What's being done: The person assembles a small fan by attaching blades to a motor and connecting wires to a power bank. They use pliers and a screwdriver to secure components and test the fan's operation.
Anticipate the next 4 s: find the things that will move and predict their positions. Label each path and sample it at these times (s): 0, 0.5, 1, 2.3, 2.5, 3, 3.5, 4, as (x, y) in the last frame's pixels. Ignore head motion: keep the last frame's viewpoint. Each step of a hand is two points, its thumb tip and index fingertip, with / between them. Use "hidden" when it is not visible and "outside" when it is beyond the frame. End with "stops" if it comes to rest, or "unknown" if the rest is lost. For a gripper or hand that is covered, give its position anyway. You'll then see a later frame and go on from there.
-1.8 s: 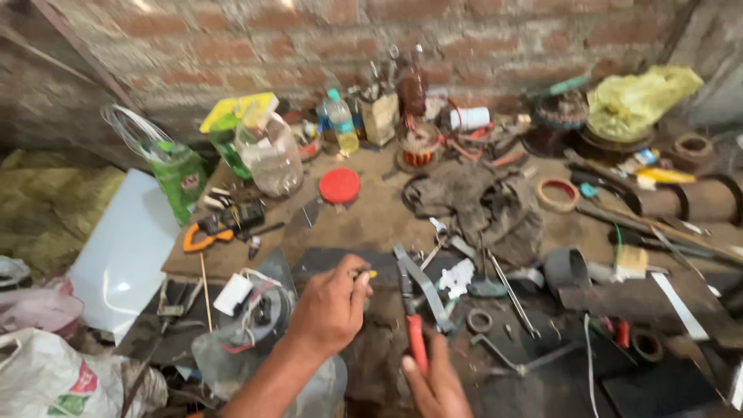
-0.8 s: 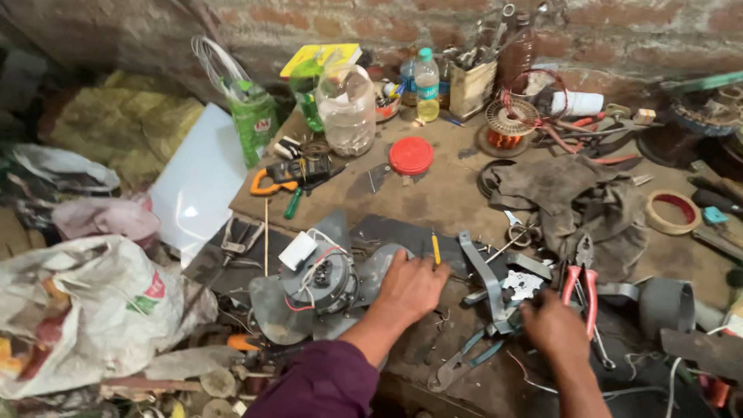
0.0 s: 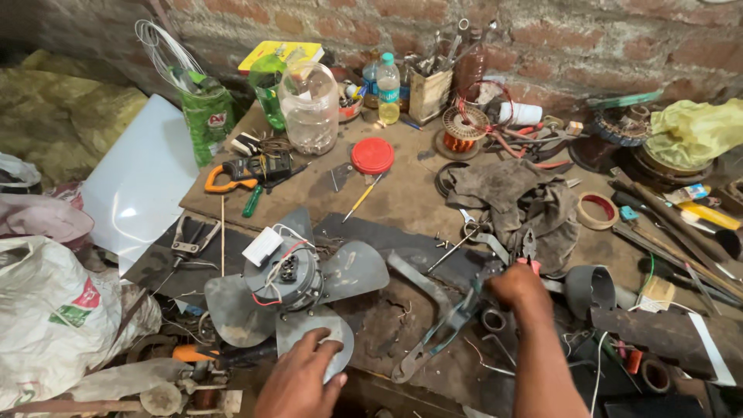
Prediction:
teal-handled wire stripper: (474, 297) (453, 303) (416, 337) (399, 369) (395, 365) (370, 345) (376, 373) (369, 376)
bent grey metal bracket: (427, 287) (406, 316) stops
left hand: (345, 380)/(343, 341) (399, 362)/(404, 343) (395, 374)/(390, 373) (381, 417)/(379, 401) (374, 408)/(374, 392) (359, 370)/(359, 371) (359, 377)/(360, 371) (320, 346)/(338, 366)
right hand: (488, 283)/(508, 283) (485, 351)/(484, 313) (457, 372)/(452, 337) (403, 396)/(435, 344) (398, 390)/(426, 339) (393, 405)/(409, 329) (398, 400)/(420, 350) (404, 396)/(411, 374)

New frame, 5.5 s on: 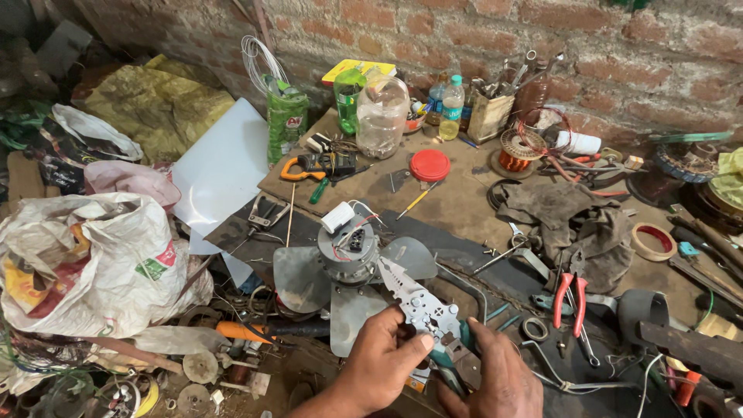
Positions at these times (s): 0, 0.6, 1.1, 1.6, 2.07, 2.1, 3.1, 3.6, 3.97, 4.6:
teal-handled wire stripper: (432, 318) (442, 315) (445, 317) (451, 320) (454, 317) (453, 317) (441, 310) (416, 307) (400, 287) (358, 289)
left hand: (430, 338)/(442, 322) (424, 349)/(431, 353) (425, 332)/(439, 325) (428, 328)/(424, 314) (433, 338)/(431, 318) (434, 338)/(430, 317) (420, 332)/(425, 307) (411, 322)/(417, 314) (385, 303)/(398, 297) (331, 276)/(343, 291)
right hand: (437, 384)/(473, 313) (443, 378)/(485, 316) (443, 384)/(473, 324) (508, 371)/(457, 349) (516, 371)/(461, 344) (513, 373)/(457, 345) (491, 351)/(437, 335) (416, 363)/(449, 310) (396, 349)/(439, 291) (339, 345)/(398, 308)

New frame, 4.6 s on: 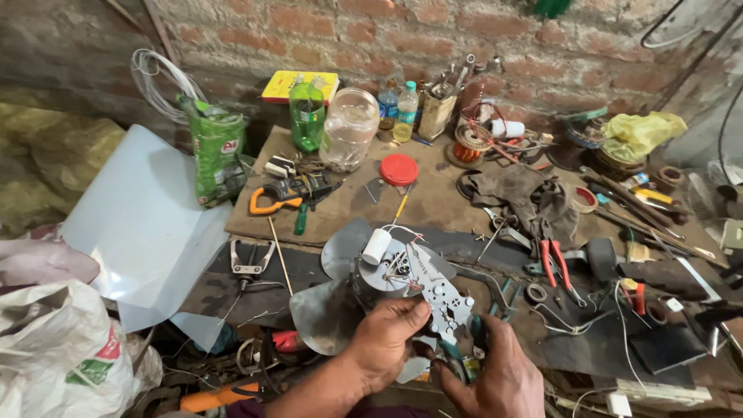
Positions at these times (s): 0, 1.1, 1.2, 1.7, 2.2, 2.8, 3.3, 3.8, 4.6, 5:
teal-handled wire stripper: (446, 308) (472, 301) (476, 299) (478, 297) (476, 296) (475, 293) (489, 266) (506, 290) (529, 310) (498, 297)
left hand: (424, 303)/(440, 314) (452, 301)/(470, 305) (455, 300)/(473, 305) (457, 295)/(474, 300) (454, 295)/(464, 301) (452, 291)/(470, 297) (468, 296)/(480, 287) (492, 320)/(489, 309) (506, 327)/(507, 310) (480, 330)/(470, 308)
right hand: (438, 367)/(484, 313) (473, 360)/(506, 302) (475, 357)/(509, 302) (477, 357)/(513, 303) (475, 360)/(508, 300) (471, 357)/(506, 293) (503, 320)/(531, 281) (538, 309)/(544, 288) (547, 313)/(552, 292) (537, 318)/(538, 293)

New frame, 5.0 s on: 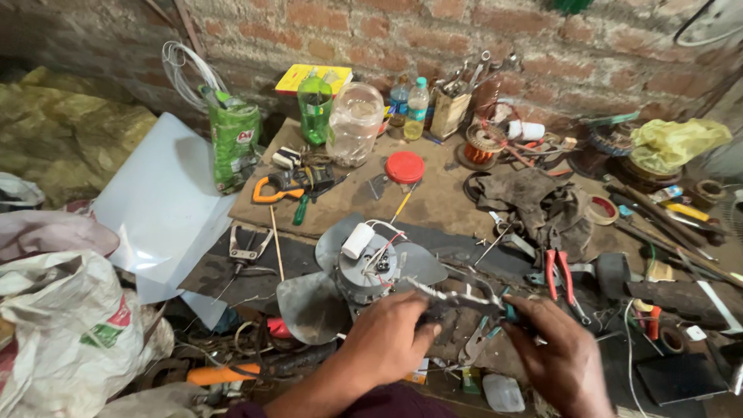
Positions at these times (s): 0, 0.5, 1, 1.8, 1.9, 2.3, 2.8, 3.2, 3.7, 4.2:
teal-handled wire stripper: (462, 301) (440, 303) (435, 305) (431, 304) (433, 303) (460, 299) (491, 285) (486, 273) (483, 269) (457, 281)
left hand: (436, 333)/(430, 310) (391, 346)/(383, 310) (401, 341)/(390, 298) (408, 340)/(402, 323) (409, 339)/(406, 322) (437, 327)/(434, 323) (480, 311)/(479, 315) (482, 307)/(481, 308) (473, 299)/(470, 310) (452, 313)/(448, 317)
right hand: (504, 326)/(507, 300) (481, 328)/(483, 306) (477, 329)/(476, 305) (470, 330)/(469, 312) (473, 328)/(472, 311) (499, 332)/(494, 317) (523, 325)/(512, 314) (522, 317)/(508, 305) (513, 324)/(499, 308) (498, 328)/(485, 314)

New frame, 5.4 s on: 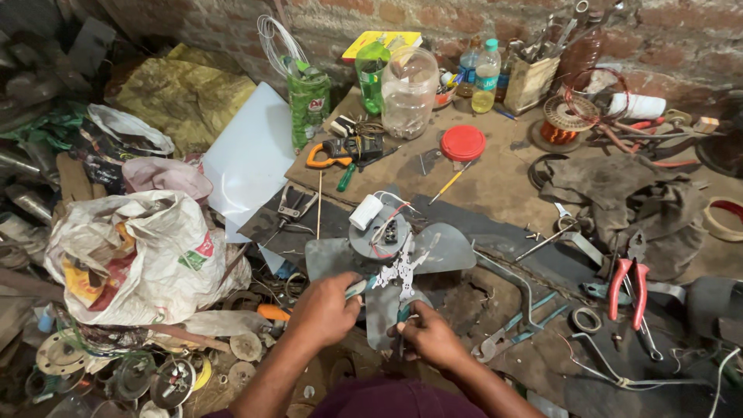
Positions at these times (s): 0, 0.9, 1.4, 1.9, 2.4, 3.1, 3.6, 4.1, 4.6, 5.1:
teal-handled wire stripper: (402, 272) (412, 276) (414, 278) (479, 269) (461, 261) (464, 266) (549, 183) (500, 180) stops
left hand: (358, 299)/(359, 281) (379, 301)/(381, 283) (387, 305)/(386, 284) (458, 344)/(463, 281) (449, 263)/(453, 270) (421, 290)/(426, 293) (363, 333)/(366, 329) (358, 311)/(356, 305) (343, 248)/(342, 242) (304, 228)/(301, 229)
right hand: (399, 325)/(398, 317) (412, 327)/(410, 323) (411, 314)/(414, 306) (466, 292)/(469, 280) (455, 321)/(472, 275) (472, 306)/(482, 277) (547, 208)/(541, 203) (522, 213)/(518, 210) (447, 294)/(448, 288) (463, 338)/(470, 339)

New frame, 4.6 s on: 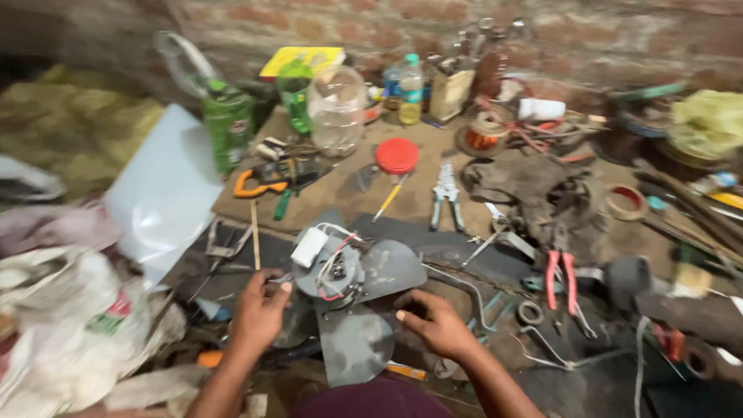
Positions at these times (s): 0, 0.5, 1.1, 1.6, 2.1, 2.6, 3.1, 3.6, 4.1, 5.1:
yellow screwdriver shaft: (389, 199) (389, 199) (389, 199) (384, 194) (446, 197) (274, 298) (338, 286) (383, 349) (387, 332) (380, 319)
green screwdriver handle: (282, 206) (282, 206) (273, 193) (214, 316) (287, 286) (206, 315) (298, 324) (412, 385) (418, 366) (416, 355)
left hand: (290, 286)/(287, 279) (240, 267)/(236, 268) (277, 207)/(264, 188) (245, 286)/(252, 285) (266, 291)/(291, 280) (165, 318)/(199, 324) (270, 339)/(281, 326) (370, 334)/(376, 347) (370, 314)/(378, 323) (368, 302)/(374, 314)
right hand: (402, 315)/(402, 308) (421, 350)/(428, 349) (424, 414)/(438, 410) (373, 198)/(391, 204) (428, 196)/(428, 207) (223, 297)/(232, 285) (286, 338)/(297, 298) (408, 400)/(414, 377) (410, 373)/(406, 350) (406, 369)/(403, 338)

